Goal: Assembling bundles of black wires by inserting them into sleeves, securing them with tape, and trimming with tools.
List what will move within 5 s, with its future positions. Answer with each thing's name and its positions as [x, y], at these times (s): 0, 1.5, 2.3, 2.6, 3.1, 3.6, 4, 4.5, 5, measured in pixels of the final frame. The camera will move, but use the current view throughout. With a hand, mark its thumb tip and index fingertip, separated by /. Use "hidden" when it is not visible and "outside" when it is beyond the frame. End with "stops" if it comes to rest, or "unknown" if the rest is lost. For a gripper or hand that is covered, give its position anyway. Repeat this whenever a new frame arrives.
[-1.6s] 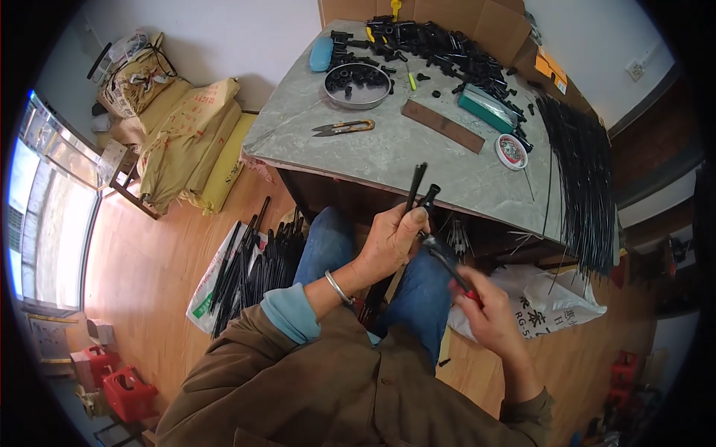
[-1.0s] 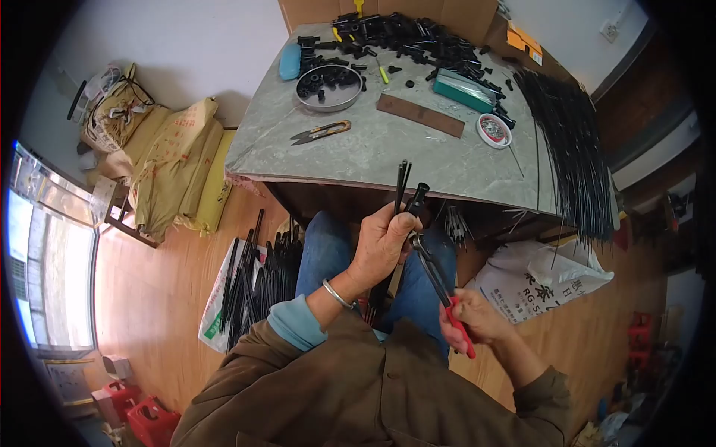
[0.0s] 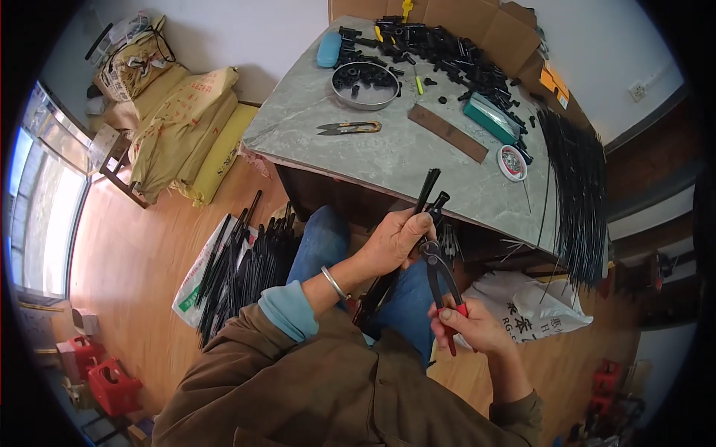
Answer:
red-handled pincers: [445, 288] [509, 153] [472, 215] [458, 227] stops
bundle of black wire ribs: [396, 257] [389, 226] [403, 239] [392, 252] stops
left hand: [430, 214]/[429, 241] [406, 181]/[413, 208] [416, 199]/[427, 215] [416, 204]/[421, 216] [416, 204]/[421, 216] [417, 205]/[421, 218] [418, 205]/[421, 219] [418, 204]/[422, 216] [419, 205]/[424, 224]
right hand: [440, 313]/[430, 314] [515, 166]/[520, 166] [456, 210]/[446, 221] [432, 221]/[420, 227] [434, 220]/[421, 220] [434, 222]/[421, 220] [436, 221]/[422, 223] [433, 223]/[422, 224] [430, 224]/[424, 229]

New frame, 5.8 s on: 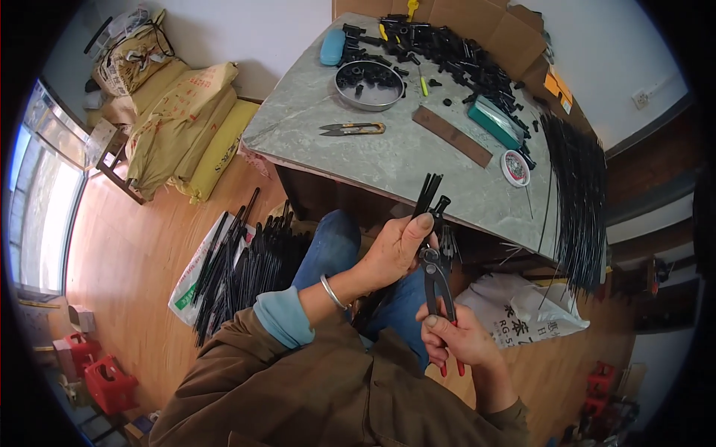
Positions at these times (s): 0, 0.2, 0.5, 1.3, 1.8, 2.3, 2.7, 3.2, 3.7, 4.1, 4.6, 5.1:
red-handled pincers: [441, 305] [451, 308] [453, 310] [467, 302] [458, 202] [473, 197] stops
bundle of black wire ribs: [394, 263] [400, 263] [402, 262] [401, 261] [385, 244] [371, 194] [489, 295] [394, 287] [394, 286] [402, 286] [412, 289] [407, 289]
left hand: [427, 211]/[431, 247] [432, 215]/[434, 250] [434, 217]/[435, 250] [433, 213]/[434, 247] [419, 190]/[406, 198] [254, 82]/[270, 106] [444, 292]/[448, 286] [433, 252]/[434, 246] [430, 263]/[430, 263] [433, 246]/[425, 246] [440, 242]/[437, 257] [433, 237]/[424, 254]
right hand: [431, 317]/[421, 315] [444, 315]/[424, 311] [446, 316]/[431, 322] [456, 312]/[450, 312] [449, 216]/[470, 209] [407, 283]/[400, 273] [488, 282]/[477, 282] [406, 256]/[412, 246] [410, 273]/[415, 263] [421, 255]/[429, 263] [460, 244]/[440, 246] [432, 270]/[427, 263]

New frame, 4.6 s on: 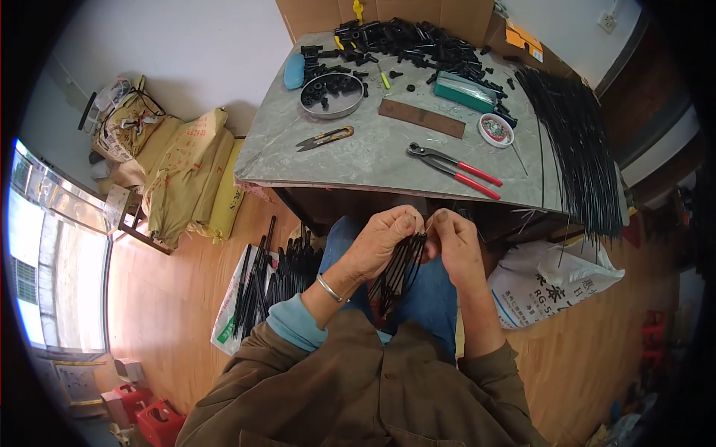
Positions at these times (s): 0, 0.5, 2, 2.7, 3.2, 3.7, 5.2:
bundle of black wire ribs: [401, 269] [398, 271] [400, 282] [397, 282] [396, 283] [400, 277] [377, 242]
left hand: [410, 217]/[418, 234] [404, 214]/[407, 234] [426, 239]/[412, 244] [418, 239]/[411, 248] [407, 234]/[416, 241] [426, 230]/[427, 229] [376, 172]/[391, 174]
right hand: [439, 215]/[425, 224] [421, 248]/[416, 242] [411, 253]/[417, 253] [421, 249]/[421, 252] [438, 239]/[431, 241] [434, 236]/[431, 230] [381, 212]/[380, 208]

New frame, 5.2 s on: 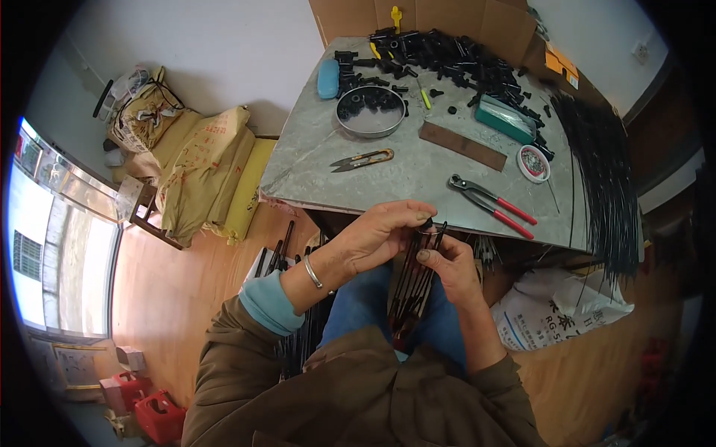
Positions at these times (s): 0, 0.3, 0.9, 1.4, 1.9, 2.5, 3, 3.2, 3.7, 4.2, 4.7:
red-handled pincers: [493, 205] [493, 205] [493, 205] [493, 205] [493, 205] [493, 205] [493, 205] [493, 205] [493, 205] [488, 203] [478, 261]
bundle of black wire ribs: [413, 284] [416, 298] [426, 295] [430, 301] [435, 315] [430, 307] [428, 310] [426, 316] [416, 305] [397, 305] [390, 310]
round black plastic cap: [424, 223] [430, 237] [441, 237] [445, 243] [455, 266] [452, 249] [444, 255] [443, 262] [426, 249] [409, 250] [413, 243]
left hand: [420, 214]/[433, 214] [425, 230]/[438, 228] [441, 248]/[448, 230] [446, 253]/[452, 235] [459, 273]/[468, 252] [458, 260]/[454, 244] [454, 274]/[454, 260] [459, 281]/[449, 276] [419, 238]/[434, 255] [390, 222]/[417, 255] [400, 217]/[430, 253]
right hand: [419, 252]/[417, 247] [422, 263]/[421, 261] [429, 259]/[427, 257] [440, 260]/[437, 267] [444, 278]/[450, 285] [435, 267]/[440, 276] [443, 272]/[434, 277] [439, 280]/[431, 283] [450, 262]/[461, 249] [492, 215]/[501, 207] [488, 265]/[503, 256]

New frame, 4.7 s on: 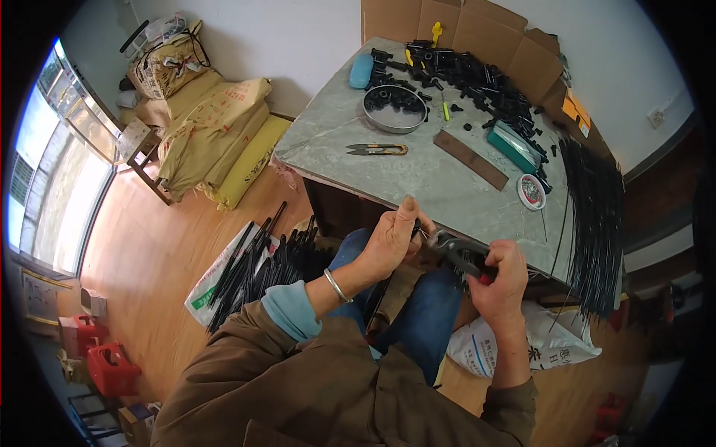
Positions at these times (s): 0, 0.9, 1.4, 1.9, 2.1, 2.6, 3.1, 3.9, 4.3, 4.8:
red-handled pincers: [470, 259] [451, 262] [438, 270] [441, 269] [439, 269] [448, 277] [442, 279] [445, 299] [444, 291] [441, 293]
left hand: [412, 197]/[429, 240] [417, 211]/[435, 235] [410, 213]/[422, 244] [409, 213]/[421, 239] [410, 211]/[421, 238] [415, 211]/[422, 245] [411, 210]/[419, 245] [414, 215]/[425, 254] [414, 211]/[424, 253] [420, 215]/[421, 256]
right hand: [478, 266]/[494, 258] [456, 276]/[467, 270] [450, 298]/[451, 270] [446, 291]/[459, 260] [442, 288]/[455, 262] [458, 295]/[456, 274] [448, 299]/[452, 289] [441, 313]/[433, 315] [444, 310]/[436, 301] [436, 308]/[429, 310]

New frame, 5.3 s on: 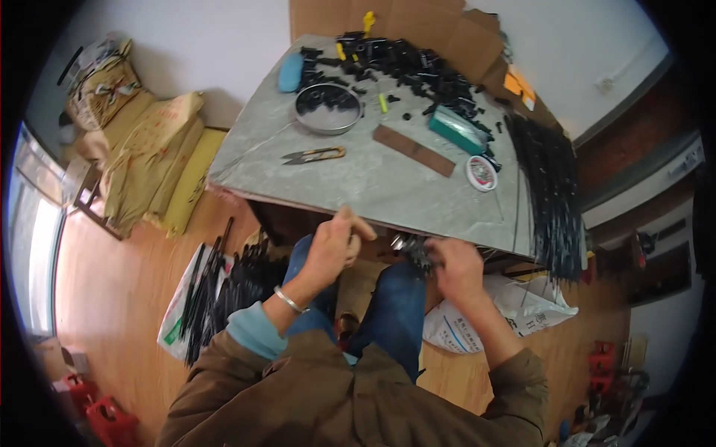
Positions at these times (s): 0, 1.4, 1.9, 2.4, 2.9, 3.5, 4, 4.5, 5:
red-handled pincers: [423, 255] [479, 193] [398, 238] [397, 237] [399, 238] [397, 244] [386, 265] [395, 300] [405, 289]
bundle of black wire ribs: [333, 291] [349, 301] [332, 307] [331, 308] [332, 309] [330, 308] [318, 304] [321, 307] [323, 300]
left hand: [348, 209]/[371, 244] [361, 237]/[391, 237] [347, 243]/[369, 216] [346, 243]/[370, 221] [348, 242]/[373, 222] [344, 239]/[370, 222] [315, 210]/[352, 244] [344, 219]/[366, 259] [347, 212]/[367, 252]
right hand: [441, 258]/[438, 245] [464, 185]/[458, 193] [375, 237]/[369, 245] [372, 238]/[368, 244] [373, 238]/[369, 245] [367, 241]/[362, 245] [369, 286]/[359, 265] [384, 316]/[382, 315] [400, 306]/[398, 302]

